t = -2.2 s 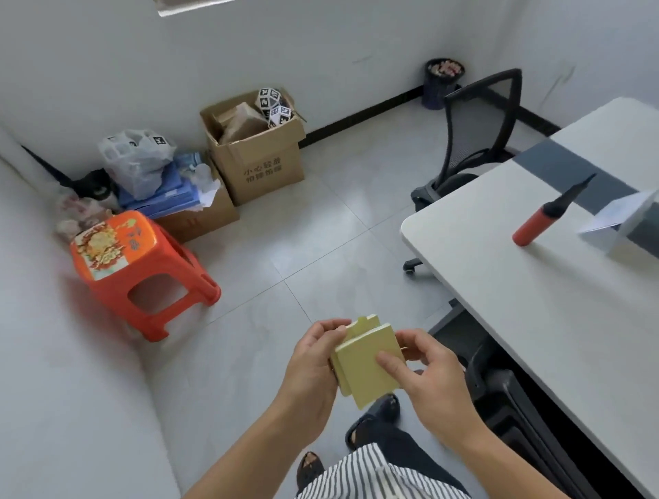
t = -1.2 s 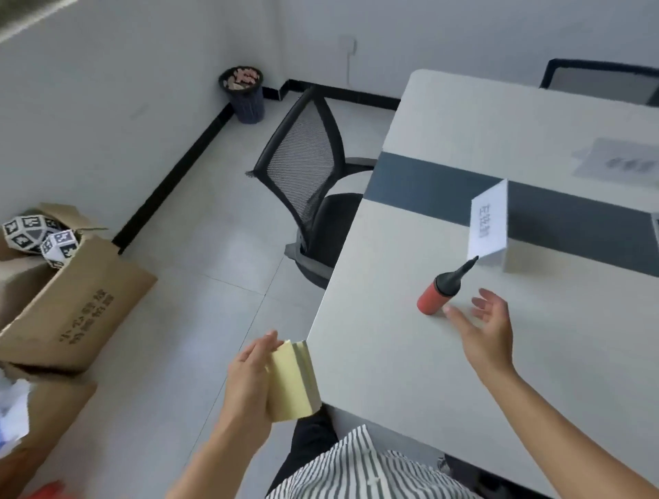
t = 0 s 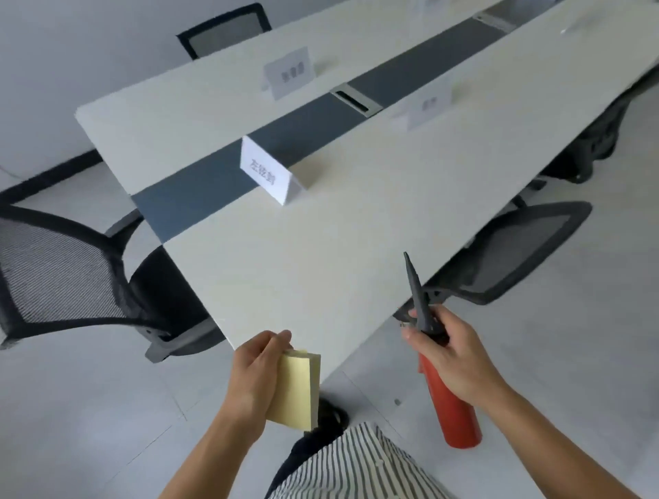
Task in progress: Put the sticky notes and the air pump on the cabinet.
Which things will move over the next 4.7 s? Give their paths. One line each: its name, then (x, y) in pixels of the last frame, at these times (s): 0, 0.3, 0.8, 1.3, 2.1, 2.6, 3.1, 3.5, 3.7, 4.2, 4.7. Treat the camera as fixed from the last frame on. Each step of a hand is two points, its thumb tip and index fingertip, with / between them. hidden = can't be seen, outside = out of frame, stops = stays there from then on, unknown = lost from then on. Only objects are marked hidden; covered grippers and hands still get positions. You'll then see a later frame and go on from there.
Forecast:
yellow sticky notes: (295, 389) (427, 477) (611, 407) outside outside outside outside outside outside outside outside
red and black air pump: (440, 365) outside outside outside outside outside outside outside outside outside outside
left hand: (288, 331)/(285, 361) (430, 404)/(430, 438) (625, 358)/(618, 381) outside outside outside outside outside outside outside outside
right hand: (404, 332)/(409, 324) outside/(601, 494) outside outside outside outside outside outside outside outside outside

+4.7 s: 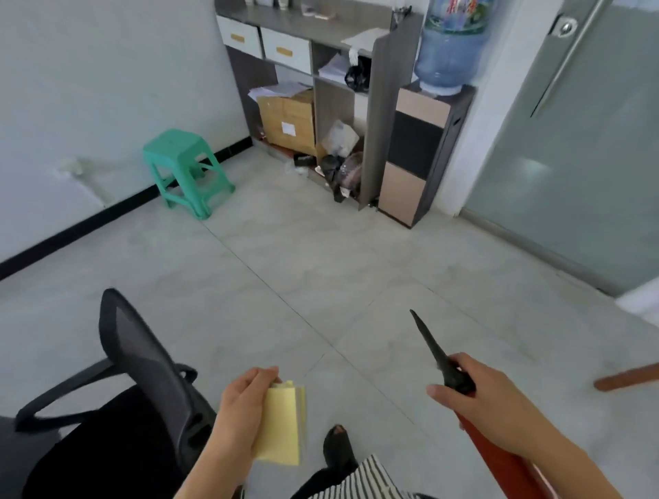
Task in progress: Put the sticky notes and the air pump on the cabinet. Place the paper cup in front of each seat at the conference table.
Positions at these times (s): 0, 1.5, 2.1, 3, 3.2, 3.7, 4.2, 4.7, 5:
yellow sticky notes: (280, 423) (238, 64) (259, 32) (316, 9) (325, 14) (325, 15) (324, 10) stops
red and black air pump: (477, 409) (301, 47) (305, 9) outside outside outside outside stops
left hand: (277, 368)/(281, 388) (236, 50)/(237, 51) (258, 22)/(259, 21) (311, 3)/outside (320, 6)/(325, 2) (316, 15)/(320, 12) (316, 9)/(321, 5) (278, 0)/outside outside
right hand: (424, 390)/(438, 381) (289, 49)/(294, 49) (294, 9)/(297, 10) outside outside outside outside (293, 0)/(298, 6) (281, 16)/(291, 25)

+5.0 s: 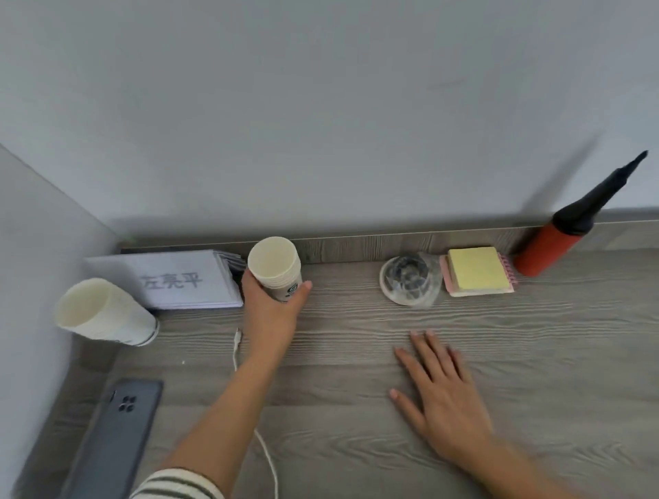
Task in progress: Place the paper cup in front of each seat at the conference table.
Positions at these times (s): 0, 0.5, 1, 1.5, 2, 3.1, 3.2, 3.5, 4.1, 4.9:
stack of white paper cups: (276, 269) (319, 283) outside outside outside hidden hidden hidden hidden hidden
left hand: (311, 284)/(265, 261) (345, 307)/(305, 255) outside outside outside unknown
right hand: (392, 387)/(399, 358) (387, 382)/(396, 339) outside outside unknown

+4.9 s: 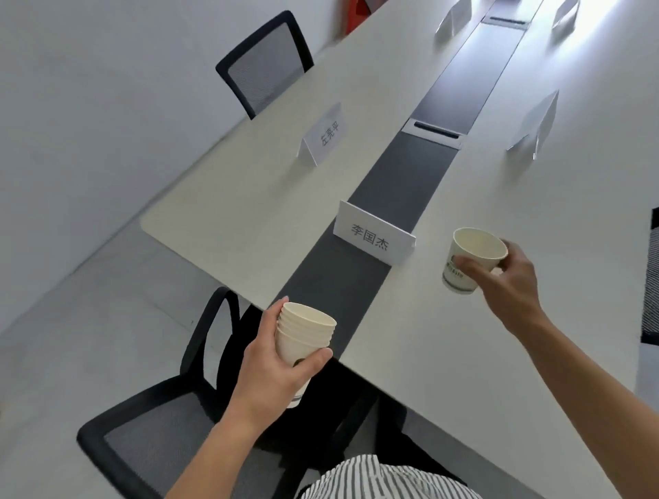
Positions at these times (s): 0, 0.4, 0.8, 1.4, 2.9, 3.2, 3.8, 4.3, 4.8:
stack of white paper cups: (303, 341) (309, 313) (318, 306) (351, 397) outside outside outside outside outside
white paper cup: (473, 259) (422, 207) stops
left hand: (328, 357)/(296, 301) (333, 323)/(293, 281) (344, 318)/(305, 273) (375, 440)/(349, 356) outside outside outside outside outside
right hand: (456, 262)/(476, 245) (411, 210)/(429, 198) (417, 226)/(439, 209) (401, 379)/(401, 370) outside outside outside outside outside

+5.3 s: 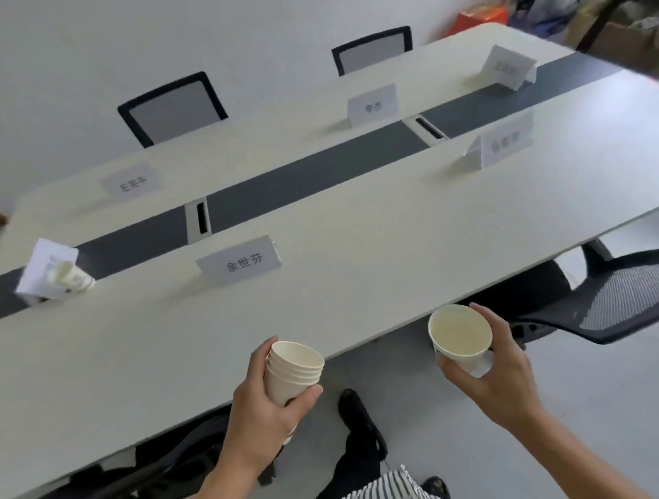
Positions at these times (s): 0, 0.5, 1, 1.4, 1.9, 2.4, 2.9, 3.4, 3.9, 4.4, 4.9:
stack of white paper cups: (292, 376) (258, 249) (224, 230) (225, 222) (227, 208) (324, 219) (554, 335) outside outside outside outside
white paper cup: (460, 337) (357, 226) (292, 211) stops
left hand: (320, 394)/(287, 342) (279, 259)/(253, 231) (237, 230)/(218, 221) (238, 221)/(221, 216) (241, 210)/(222, 198) (337, 238)/(323, 194) (567, 373)/(577, 303) outside outside outside outside
right hand: (436, 365)/(465, 308) (341, 244)/(357, 211) (284, 224)/(295, 203) (286, 224)/(298, 205) (294, 216)/(304, 191) (363, 224)/(361, 218) (572, 344)/(581, 343) outside outside outside outside

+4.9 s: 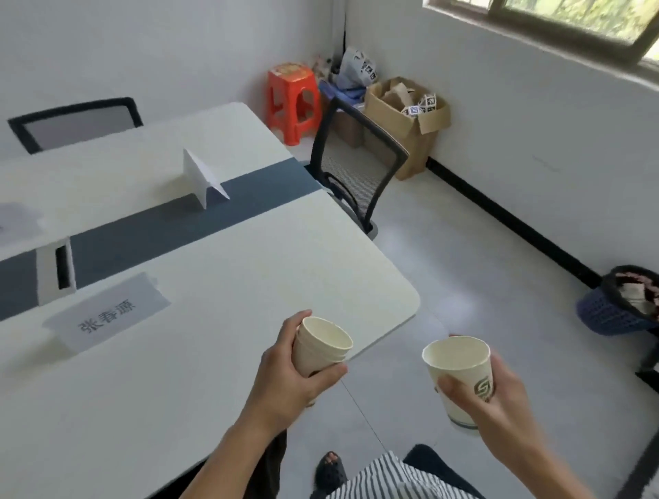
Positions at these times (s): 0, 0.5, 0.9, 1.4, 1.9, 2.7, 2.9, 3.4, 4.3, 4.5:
stack of white paper cups: (320, 348) (228, 304) (218, 322) (173, 334) (142, 360) (276, 260) (366, 242) (469, 199) (475, 95) (462, 77)
white paper cup: (460, 378) (307, 245) (201, 234) (188, 260) (188, 260) (188, 260) (188, 260) (188, 260) hidden hidden
white paper cup: hidden hidden hidden hidden hidden hidden hidden (476, 197) (538, 76) (520, 55)
left hand: (343, 369)/(318, 316) (254, 298)/(209, 290) (249, 311)/(201, 314) (199, 322)/(156, 329) (166, 345)/(123, 358) (303, 264)/(262, 248) (391, 253)/(357, 229) (490, 214)/(470, 179) (490, 102)/(473, 87) (478, 80)/(455, 71)
right hand: (439, 385)/(444, 344) (297, 251)/(298, 239) (200, 246)/(200, 225) (196, 276)/(185, 240) (119, 293)/(125, 286) (292, 246)/(287, 245) (375, 233)/(373, 234) (479, 198)/(480, 197) (546, 65)/(527, 76) (523, 40)/(505, 59)

